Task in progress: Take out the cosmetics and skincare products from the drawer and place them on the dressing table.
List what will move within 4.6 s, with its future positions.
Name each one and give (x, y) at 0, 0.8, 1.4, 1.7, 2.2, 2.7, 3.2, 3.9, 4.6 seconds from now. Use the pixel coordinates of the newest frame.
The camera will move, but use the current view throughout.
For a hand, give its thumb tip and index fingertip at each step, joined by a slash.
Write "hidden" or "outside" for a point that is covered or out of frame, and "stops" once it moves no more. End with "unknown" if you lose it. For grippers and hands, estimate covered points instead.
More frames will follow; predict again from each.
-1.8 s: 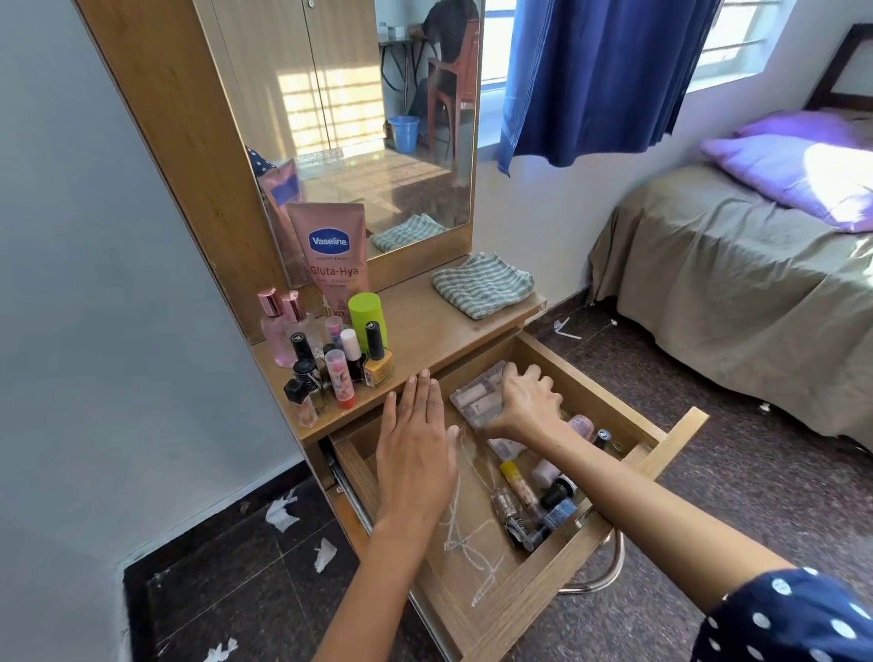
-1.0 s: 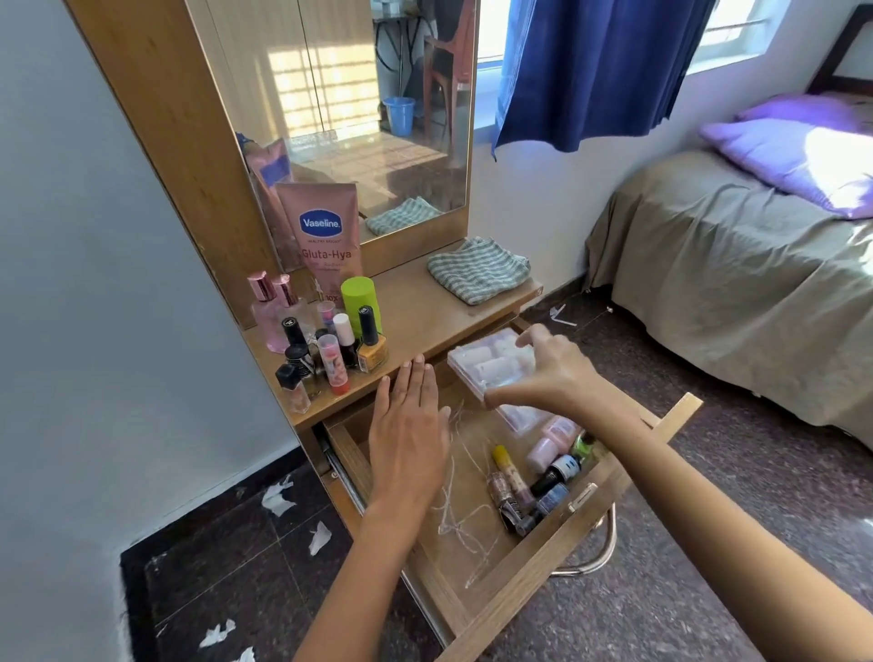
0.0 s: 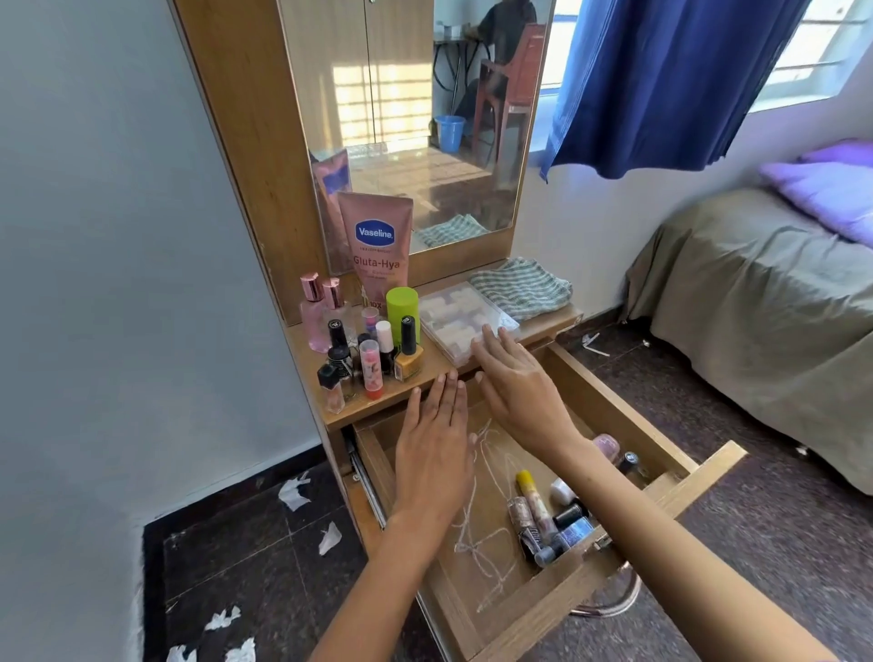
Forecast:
clear plastic box: (464, 321) (445, 301) stops
glitter nail polish with dark cap: (527, 527) (527, 527) (527, 527) (536, 514) (476, 384) (433, 333) stops
lip balm with yellow cap: (535, 501) (535, 501) (535, 501) (535, 501) (535, 501) (535, 501) (535, 501) (497, 369) (446, 336)
left hand: (477, 419)/(459, 366) (497, 454)/(509, 409) (525, 495)/(527, 502) (518, 491)/(526, 493) (478, 394)/(464, 378) (468, 426)/(440, 372) (463, 429)/(440, 378) (466, 433)/(435, 382) (457, 430)/(437, 379)
right hand: (482, 374)/(475, 341) (522, 389)/(518, 377) (525, 406)/(523, 413) (531, 401)/(527, 406) (466, 393)/(471, 373) (427, 336)/(440, 323) (516, 445)/(528, 435) (486, 368)/(495, 351) (444, 356)/(451, 330)

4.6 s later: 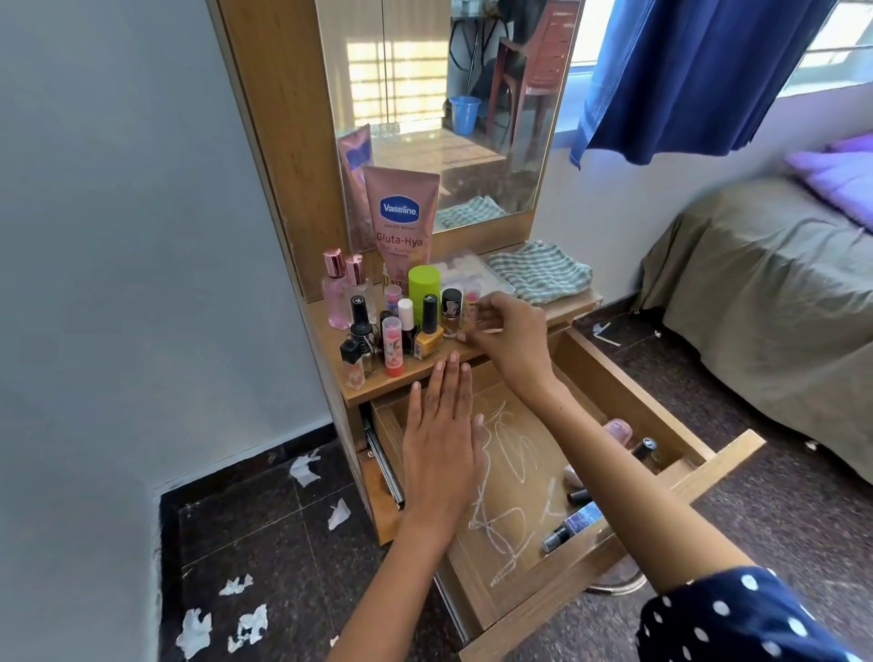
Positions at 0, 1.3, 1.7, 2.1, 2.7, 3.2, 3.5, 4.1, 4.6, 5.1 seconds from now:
round white container: hidden (537, 317) (487, 273) (479, 273) stops
pink bottle with pale cap: (610, 438) (610, 438) (610, 438) (610, 438) (592, 462) (528, 340) (504, 287) (497, 285) stops
left hand: (476, 410)/(456, 359) (457, 424)/(464, 357) (456, 423)/(461, 357) (460, 424)/(464, 361) (457, 428)/(464, 363) (460, 423)/(461, 361) stops
right hand: (463, 337)/(471, 311) (507, 328)/(532, 312) (479, 291)/(498, 285) (550, 369)/(540, 367) (599, 462)/(567, 462) (525, 337)/(530, 306) (498, 278)/(521, 253) (490, 313)/(505, 285) (584, 476)/(561, 463) (584, 496)/(566, 492)

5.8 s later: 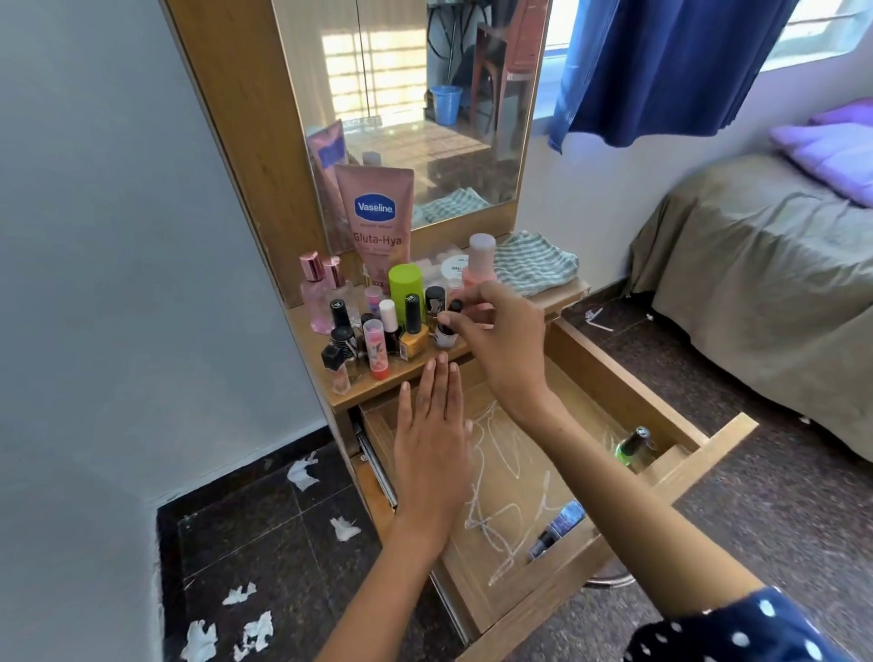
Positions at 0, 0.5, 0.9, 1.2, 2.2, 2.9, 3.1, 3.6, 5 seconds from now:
small blue spray bottle: (561, 524) (561, 524) (561, 524) (561, 524) (519, 423) (499, 299) stops
green nail polish: (629, 448) (629, 448) (629, 448) (629, 448) (629, 448) (629, 448) (629, 448) (629, 448) (474, 311)
right hand: (443, 314)/(453, 298) (451, 346)/(462, 339) (563, 520)/(539, 508) (554, 495)/(528, 469) (530, 432)/(523, 419) (496, 314)/(508, 297) (490, 319)/(505, 297) (598, 429)/(605, 408) (469, 315)/(487, 304)

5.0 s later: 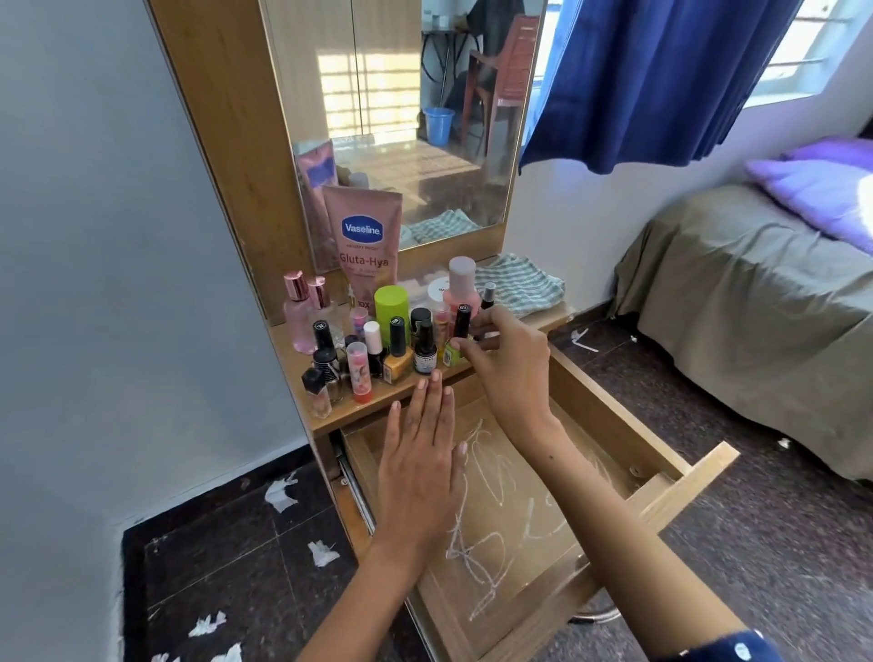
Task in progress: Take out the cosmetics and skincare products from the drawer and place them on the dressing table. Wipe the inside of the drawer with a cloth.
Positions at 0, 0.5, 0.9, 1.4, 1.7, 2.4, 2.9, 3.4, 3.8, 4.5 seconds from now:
green checked cloth: (520, 284) (520, 284) (520, 284) (543, 301) (551, 305) (555, 316) (516, 422) (444, 472) (523, 427) (463, 473)
left hand: (460, 437)/(442, 386) (470, 443)/(446, 390) (487, 430)/(471, 368) (495, 419)/(470, 357) (499, 420)/(472, 356) (501, 426)/(474, 361) (397, 505)/(383, 442) (396, 511)/(379, 447) stops
right hand: (455, 339)/(474, 328) (449, 354)/(469, 343) (506, 343)/(502, 336) (504, 320)/(527, 313) (500, 318)/(522, 293) (558, 314)/(546, 313) (516, 392)/(504, 398) (420, 539)/(404, 461) (483, 462)/(485, 415) (457, 516)/(429, 477)

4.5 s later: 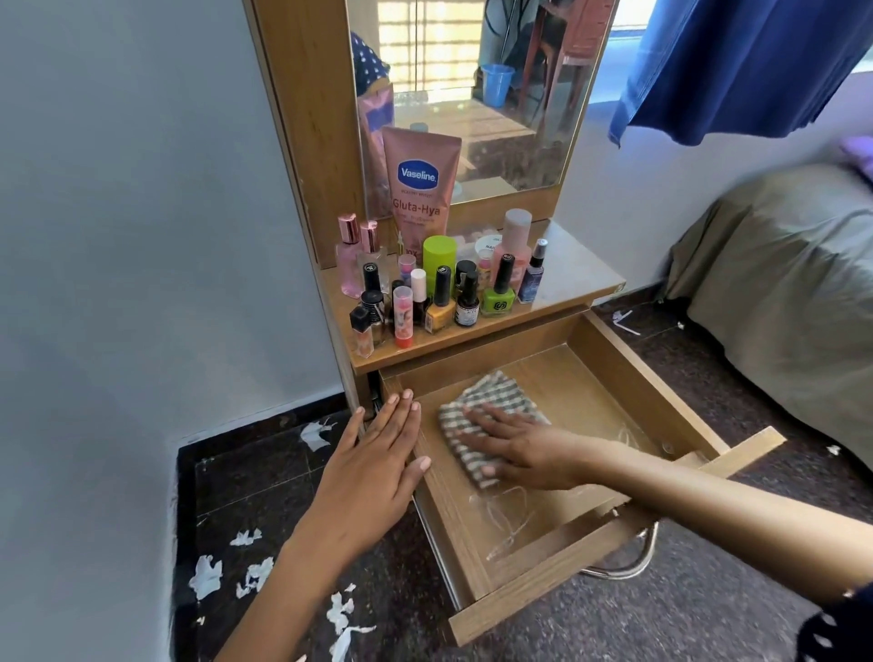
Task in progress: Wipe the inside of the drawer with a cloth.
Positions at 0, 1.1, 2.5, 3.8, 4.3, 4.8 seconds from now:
green checked cloth: (492, 426) (563, 380) (561, 379) (557, 373) (487, 458) (478, 439)
left hand: (430, 450)/(419, 389) (437, 449)/(418, 389) (459, 397)/(427, 356) (456, 398)/(424, 354) (446, 397)/(425, 354) (439, 412)/(421, 362)
right hand: (483, 465)/(458, 426) (528, 397)/(530, 364) (510, 406)/(538, 363) (515, 393)/(549, 353) (485, 480)/(451, 448) (471, 458)/(440, 431)

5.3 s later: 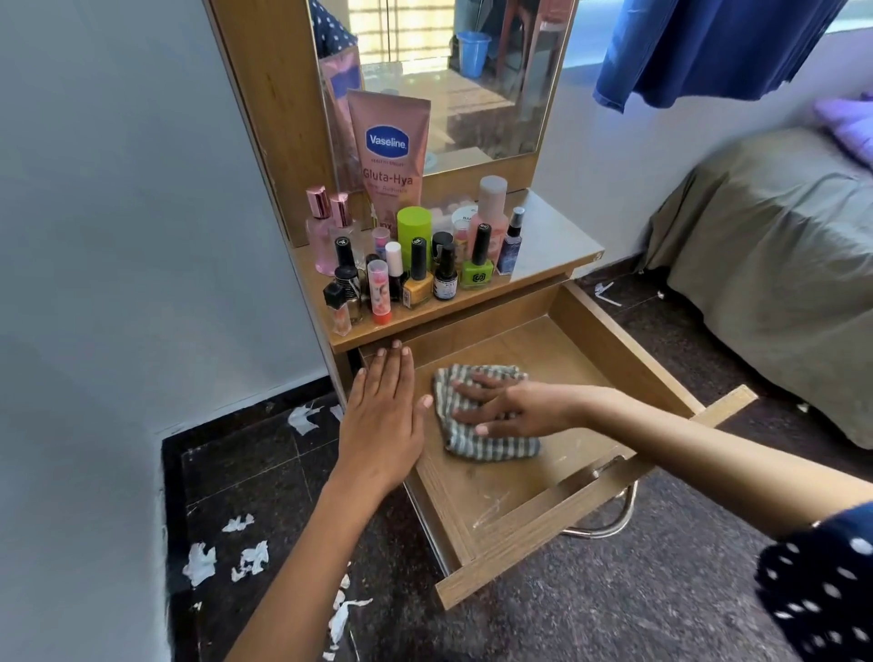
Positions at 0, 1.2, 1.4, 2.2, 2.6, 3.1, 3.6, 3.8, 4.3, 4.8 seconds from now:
green checked cloth: (486, 411) (508, 453) (569, 411) (579, 384) (529, 426) (549, 355) (549, 428) (530, 434) (574, 394) (557, 412)
left hand: (424, 389)/(402, 339) (450, 380)/(418, 333) (469, 364)/(442, 322) (461, 361)/(443, 325) stops
right hand: (479, 432)/(453, 419) (496, 445)/(500, 476) (544, 405)/(554, 422) (499, 393)/(556, 352) (454, 455)/(494, 396) (491, 378)/(530, 327) (480, 431)/(555, 383) (461, 443)/(526, 393) (501, 412)/(587, 360) (479, 412)/(544, 422)

